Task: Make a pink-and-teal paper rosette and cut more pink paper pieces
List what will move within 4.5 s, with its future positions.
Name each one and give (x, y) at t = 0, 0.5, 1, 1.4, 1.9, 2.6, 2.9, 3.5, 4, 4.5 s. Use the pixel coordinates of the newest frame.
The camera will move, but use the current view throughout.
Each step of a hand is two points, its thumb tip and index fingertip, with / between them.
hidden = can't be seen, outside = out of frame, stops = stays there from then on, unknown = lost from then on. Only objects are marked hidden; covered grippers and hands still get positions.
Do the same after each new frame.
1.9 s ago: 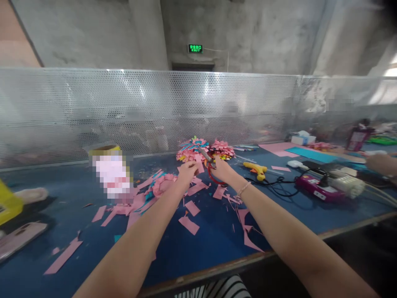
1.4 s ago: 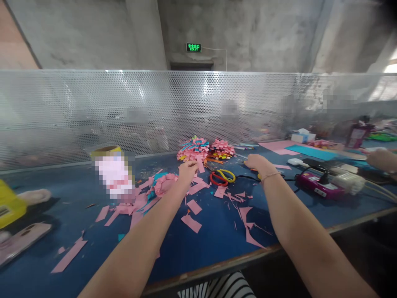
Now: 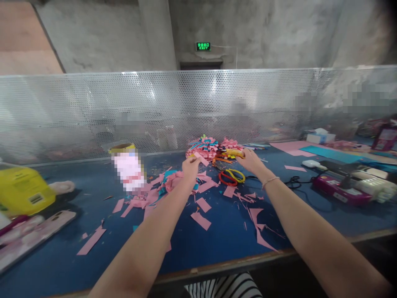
yellow hot glue gun: (235, 154) (224, 153) (222, 154) (224, 153) (256, 164) (262, 167) stops
small pink paper strip: (202, 159) (200, 158) (200, 158) (200, 158) (203, 158) (212, 162) (210, 158) (213, 157) stops
left hand: (200, 159)/(200, 161) (200, 158)/(200, 161) (200, 158)/(200, 162) (200, 158)/(200, 160) (206, 158)/(201, 160) (212, 162)/(205, 164) (212, 162)/(207, 162) (215, 161)/(210, 160) (216, 160)/(213, 158) (218, 159)/(214, 159)
right hand: (237, 158)/(239, 156) (230, 161)/(229, 160) (228, 161)/(228, 163) (231, 160)/(229, 162) (255, 165)/(258, 162) (216, 164)/(213, 164) (213, 161)/(214, 163) (214, 158)/(216, 161) stops

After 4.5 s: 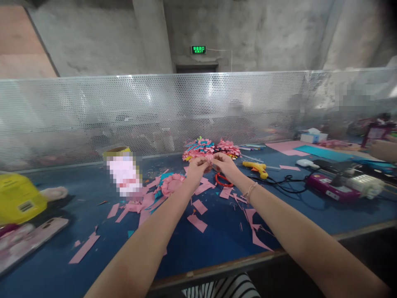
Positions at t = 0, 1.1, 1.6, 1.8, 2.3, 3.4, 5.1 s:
yellow hot glue gun: (257, 168) hidden (252, 164) (237, 149) (226, 150) hidden (258, 169)
left hand: (213, 161)/(210, 161) (210, 162)/(205, 162) (209, 165)/(206, 166) (209, 166)/(207, 167) (210, 166)/(207, 167) (210, 162)/(205, 162) (170, 174)/(164, 175)

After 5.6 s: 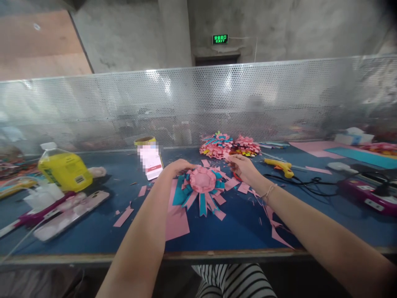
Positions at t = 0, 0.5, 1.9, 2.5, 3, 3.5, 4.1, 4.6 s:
small pink paper strip: (227, 157) (230, 155) (234, 152) hidden hidden (249, 139) hidden hidden
pink-and-teal paper rosette: (202, 180) (207, 178) (213, 169) (214, 169) (219, 161) (217, 144) (220, 150) (220, 158)
left hand: (198, 169)/(193, 168) (205, 168)/(204, 164) (208, 161)/(201, 152) (212, 159)/(204, 152) (209, 159)/(206, 157) (207, 153)/(205, 150) (209, 159)/(214, 159) (211, 161)/(213, 156)
right hand: (228, 158)/(232, 159) (232, 156)/(235, 156) (235, 155)/(236, 155) (228, 162)/(228, 161) (234, 155)/(235, 154) (251, 140)/(252, 140) (231, 158)/(224, 158) (231, 157)/(223, 158)

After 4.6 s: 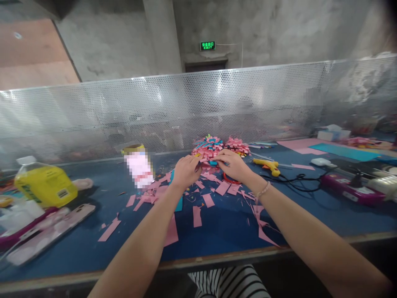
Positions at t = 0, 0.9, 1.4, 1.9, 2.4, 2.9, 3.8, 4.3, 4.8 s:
pink-and-teal paper rosette: (207, 162) (211, 164) (212, 164) (211, 160) (210, 159) (204, 154) stops
right hand: (219, 161)/(210, 162) (224, 151)/(215, 151) (221, 155)/(214, 155) (218, 163)/(215, 157) (220, 161)/(213, 157) (220, 166)/(211, 164) (220, 166)/(211, 155) (221, 166)/(211, 156) (220, 169)/(208, 159)

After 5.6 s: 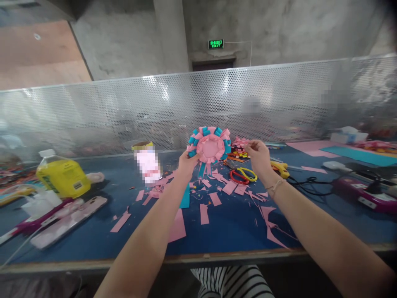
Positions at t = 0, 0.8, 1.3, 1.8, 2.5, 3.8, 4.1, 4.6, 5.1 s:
small pink paper strip: (245, 144) hidden hidden hidden hidden hidden (189, 154) (210, 158) (218, 163)
pink-and-teal paper rosette: (210, 148) (212, 151) (218, 159) (219, 160) (219, 159) (218, 159) (217, 163) (215, 179) (215, 179)
left hand: (203, 153)/(199, 150) (208, 157)/(204, 156) (201, 154)/(202, 155) (203, 157)/(202, 157) (202, 157)/(201, 157) (196, 155)/(196, 155) (192, 153)/(188, 152) (209, 161)/(208, 157) (219, 166)/(217, 162)
right hand: (245, 145)/(249, 144) (233, 154)/(232, 153) (231, 157)/(233, 155) (229, 157)/(231, 154) (230, 156)/(233, 156) (230, 156)/(231, 153) (227, 159)/(228, 158) (225, 164)/(223, 161) (221, 166)/(218, 168)

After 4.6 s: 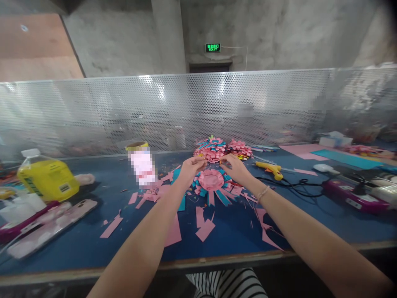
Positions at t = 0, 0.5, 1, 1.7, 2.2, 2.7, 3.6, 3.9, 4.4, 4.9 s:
small pink paper strip: (207, 160) (215, 165) (216, 166) (215, 166) (216, 166) (217, 166) (216, 164) stops
left hand: (206, 162)/(204, 159) (215, 168)/(214, 164) (216, 170)/(215, 167) (216, 171)/(216, 167) (216, 171)/(216, 167) (215, 170)/(215, 167) (216, 169)/(214, 170) (213, 168)/(213, 170) (210, 169)/(209, 170) (210, 168)/(209, 167)
right hand: (222, 166)/(219, 163) (217, 168)/(215, 170) (219, 168)/(217, 172) (219, 170)/(219, 172) (220, 168)/(220, 171) (221, 167)/(221, 170) (219, 162)/(222, 166) stops

